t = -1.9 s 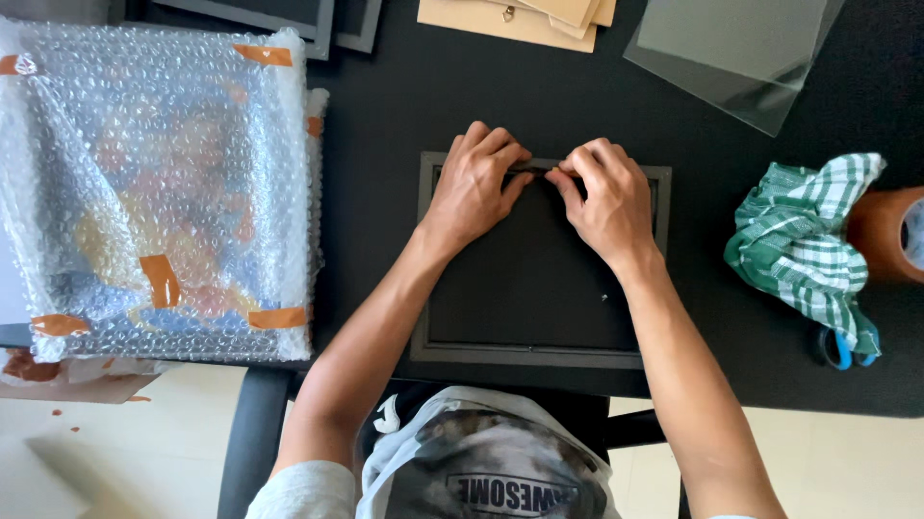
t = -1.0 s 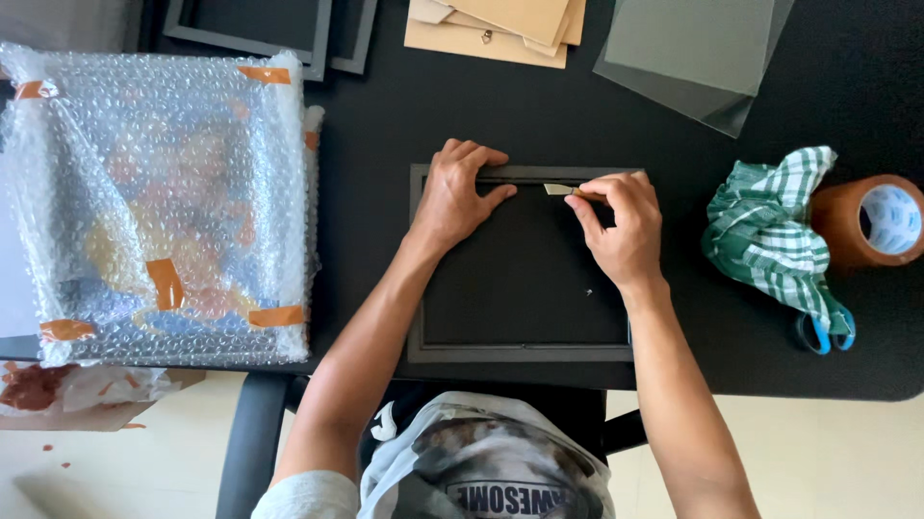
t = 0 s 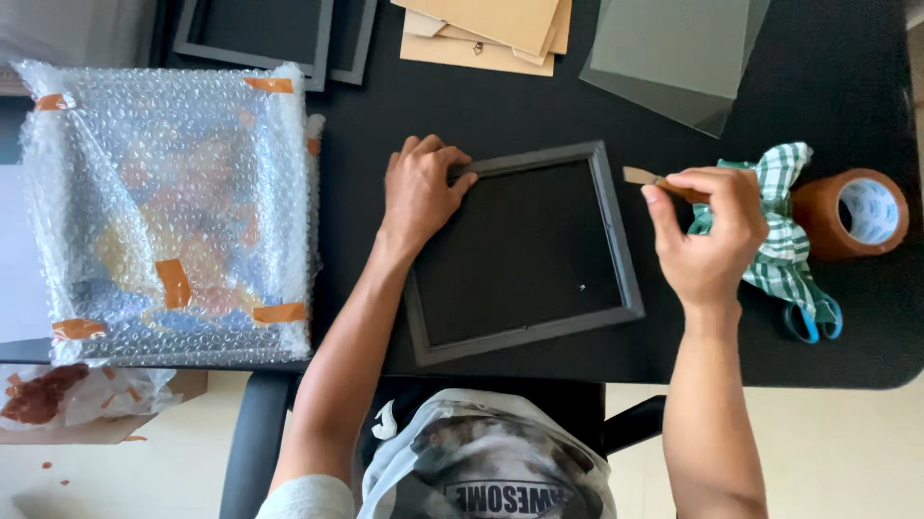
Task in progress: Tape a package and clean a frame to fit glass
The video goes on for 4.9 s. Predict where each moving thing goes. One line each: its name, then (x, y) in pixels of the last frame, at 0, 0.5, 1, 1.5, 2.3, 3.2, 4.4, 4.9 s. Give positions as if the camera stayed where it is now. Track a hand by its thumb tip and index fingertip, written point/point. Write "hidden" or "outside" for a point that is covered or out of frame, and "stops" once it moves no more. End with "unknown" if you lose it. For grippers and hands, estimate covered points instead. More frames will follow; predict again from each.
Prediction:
dark grey picture frame: (520, 252) (518, 251) (519, 271) (519, 269) stops
wooden-handled palette knife: (664, 183) (654, 187) (567, 176) (563, 176) (550, 170) stops
left hand: (471, 175)/(464, 159) (439, 266)/(417, 263) (487, 182)/(480, 174) (497, 170)/(498, 156) (499, 168)/(510, 155) (497, 164)/(511, 153) (511, 179)/(510, 152) (511, 171)/(514, 152)
right hand: (650, 184)/(673, 181) (640, 185)/(656, 182) (559, 186)/(565, 174) (554, 179)/(559, 173) (544, 173)/(550, 168) (538, 170)/(554, 170) (537, 172)/(546, 170) (539, 170)/(540, 163)

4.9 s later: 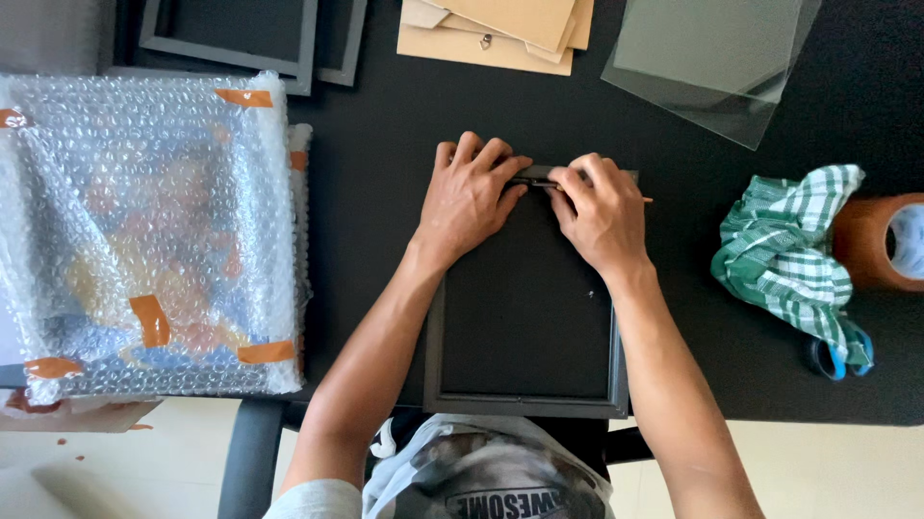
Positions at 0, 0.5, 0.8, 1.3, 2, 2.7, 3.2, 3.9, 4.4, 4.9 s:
wooden-handled palette knife: (560, 185) (563, 184) (566, 183) (560, 184) (565, 184) (584, 194) (669, 223) (625, 210) (630, 203) (612, 205)
left hand: (522, 191)/(525, 168) (523, 188)/(524, 171) (523, 189)/(521, 171) (523, 188)/(522, 171) (535, 195)/(525, 169) (529, 192)/(522, 172) (505, 196)/(494, 177) (423, 288)/(414, 273) (420, 242)/(422, 233) (503, 201)/(518, 193)
right hand: (553, 187)/(555, 181) (547, 186)/(551, 174) (544, 190)/(547, 172) (540, 183)/(544, 169) (549, 200)/(544, 165) (563, 194)/(558, 163) (639, 218)/(646, 187) (601, 224)/(603, 197) (597, 205)/(609, 171) (590, 211)/(594, 197)

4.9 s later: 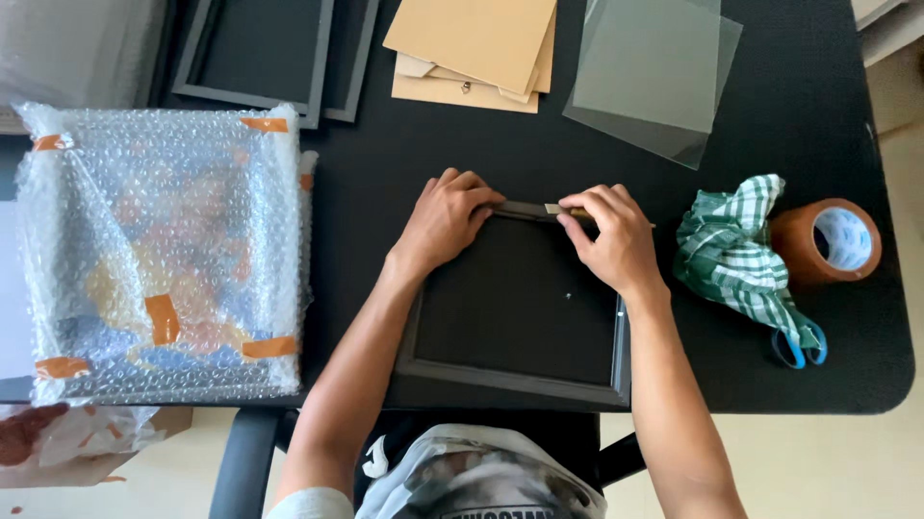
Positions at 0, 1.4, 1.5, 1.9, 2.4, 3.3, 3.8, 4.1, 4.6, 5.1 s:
wooden-handled palette knife: (577, 212) (536, 224) (535, 224) (534, 225) (534, 221) stops
left hand: (485, 213)/(497, 206) (510, 242)/(509, 211) (510, 239)/(511, 210) (511, 234)/(509, 210) stops
right hand: (560, 218)/(562, 206) (531, 226)/(530, 207) (531, 227)/(530, 209) (529, 227)/(533, 210) (529, 222)/(529, 207) (530, 222)/(532, 205) (531, 226)/(532, 210) (529, 224)/(531, 206) (534, 220)/(539, 220) (529, 223)/(533, 213)

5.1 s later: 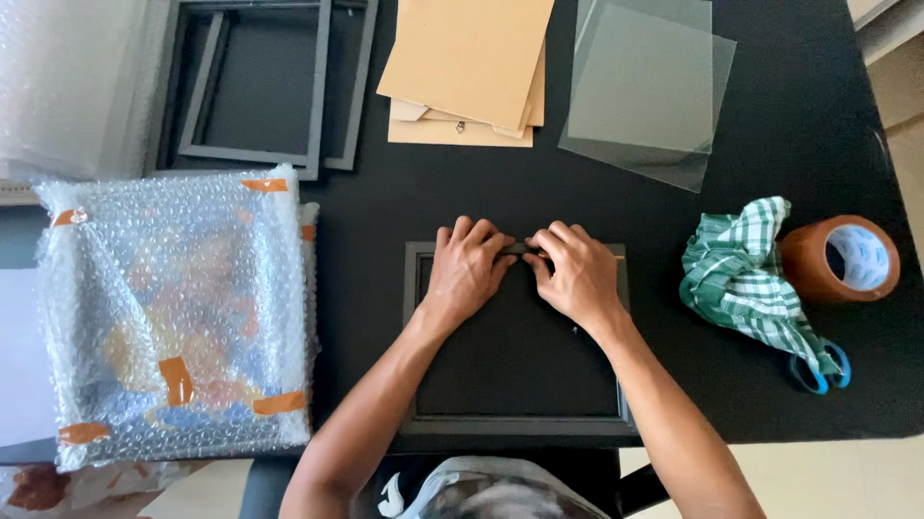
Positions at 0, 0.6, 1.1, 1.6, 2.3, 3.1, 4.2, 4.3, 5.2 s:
dark grey picture frame: (517, 337) (524, 341) (526, 364) (527, 359) stops
wooden-handled palette knife: (541, 255) (609, 260) (576, 252) (555, 262) (547, 258) stops
left hand: (511, 264)/(508, 248) (462, 316)/(439, 309) (479, 336)/(437, 329) (506, 271)/(509, 252) (496, 257)/(511, 247) (493, 256)/(511, 244) (519, 265)/(514, 248) stops
right hand: (530, 259)/(534, 249) (597, 265)/(596, 243) (555, 263)/(552, 229) (550, 265)/(549, 261) (545, 259)/(543, 254) (546, 257)/(550, 258) (540, 256)/(544, 252) (536, 261)/(546, 252) (534, 255)/(550, 257)

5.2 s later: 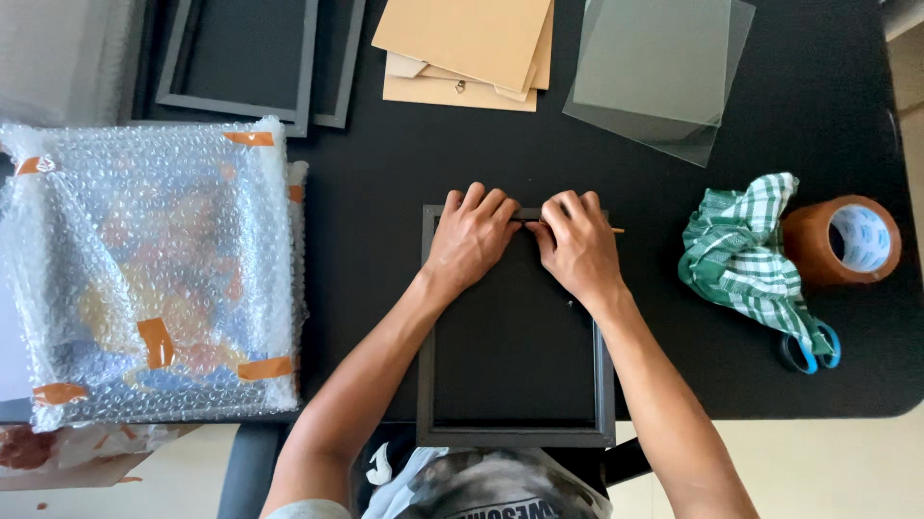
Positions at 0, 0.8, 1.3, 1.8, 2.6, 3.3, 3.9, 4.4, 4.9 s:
dark grey picture frame: (517, 324) (522, 323) (521, 323) (523, 324) (525, 324) (527, 329) (487, 299) (497, 301) (503, 287)
wooden-handled palette knife: (546, 222) (551, 220) (550, 218) (552, 218) (570, 220) (661, 201) (660, 227) (659, 212) (663, 209)
left hand: (514, 231)/(510, 215) (515, 230)/(515, 211) (517, 230)/(517, 212) (516, 231)/(515, 209) (516, 232)/(515, 210) (515, 223)/(507, 212) (423, 210)/(412, 208) (393, 261)/(387, 267) (390, 251)/(386, 257)
right hand: (532, 223)/(549, 225) (536, 227)/(538, 211) (535, 221)/(539, 209) (540, 224)/(542, 212) (544, 223)/(542, 199) (649, 195)/(641, 185) (639, 217)/(656, 190) (604, 240)/(595, 216) (602, 230)/(597, 205)

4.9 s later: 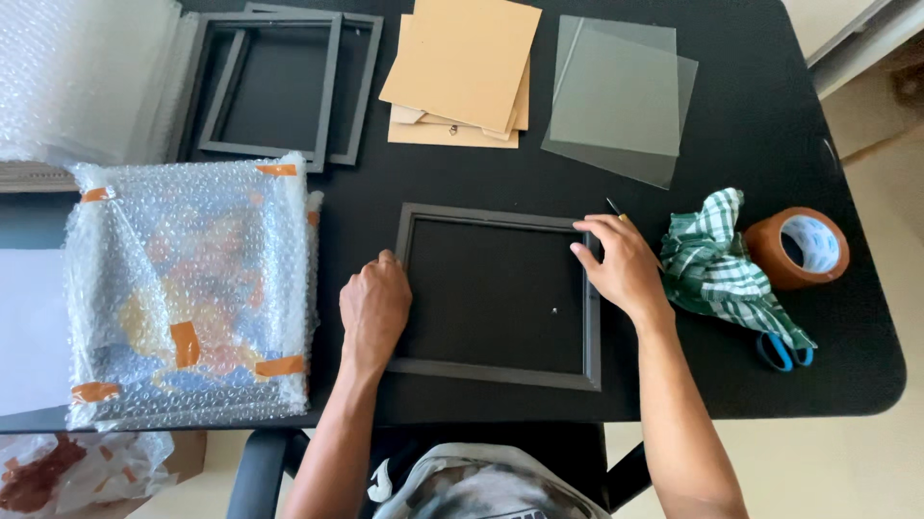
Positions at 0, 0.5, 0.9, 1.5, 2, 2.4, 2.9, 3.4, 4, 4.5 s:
dark grey picture frame: (494, 296) (503, 296) (512, 310) stops
wooden-handled palette knife: (627, 222) (643, 233) (655, 241) (655, 241) (655, 241) (655, 241) (655, 241) (655, 241) hidden hidden
clear glass pane: (621, 105) (621, 105) (621, 105) (631, 124) (627, 129) (657, 123) (575, 230) (519, 235) (519, 239) (513, 220)
green and white checked cloth: (716, 268) (716, 268) (716, 268) (716, 268) (716, 268) (716, 268) (716, 268) (736, 262) (557, 212) (537, 223)
left hand: (394, 271)/(390, 277) (396, 257)/(390, 262) (553, 174)/(542, 151) (573, 128)/(539, 110) (576, 115)/(555, 125) (578, 124)/(580, 124) (513, 205)/(535, 176) (455, 223)/(477, 193) (430, 204)/(480, 190) (418, 199)/(463, 174)
right hand: (579, 246)/(574, 226) (596, 228)/(595, 210) (659, 156)/(689, 133) (652, 161)/(653, 172) (654, 163)/(662, 164) (714, 171)/(751, 160) (647, 255)/(630, 235) (751, 301)/(771, 280) (568, 218)/(602, 189) (482, 196)/(503, 162)

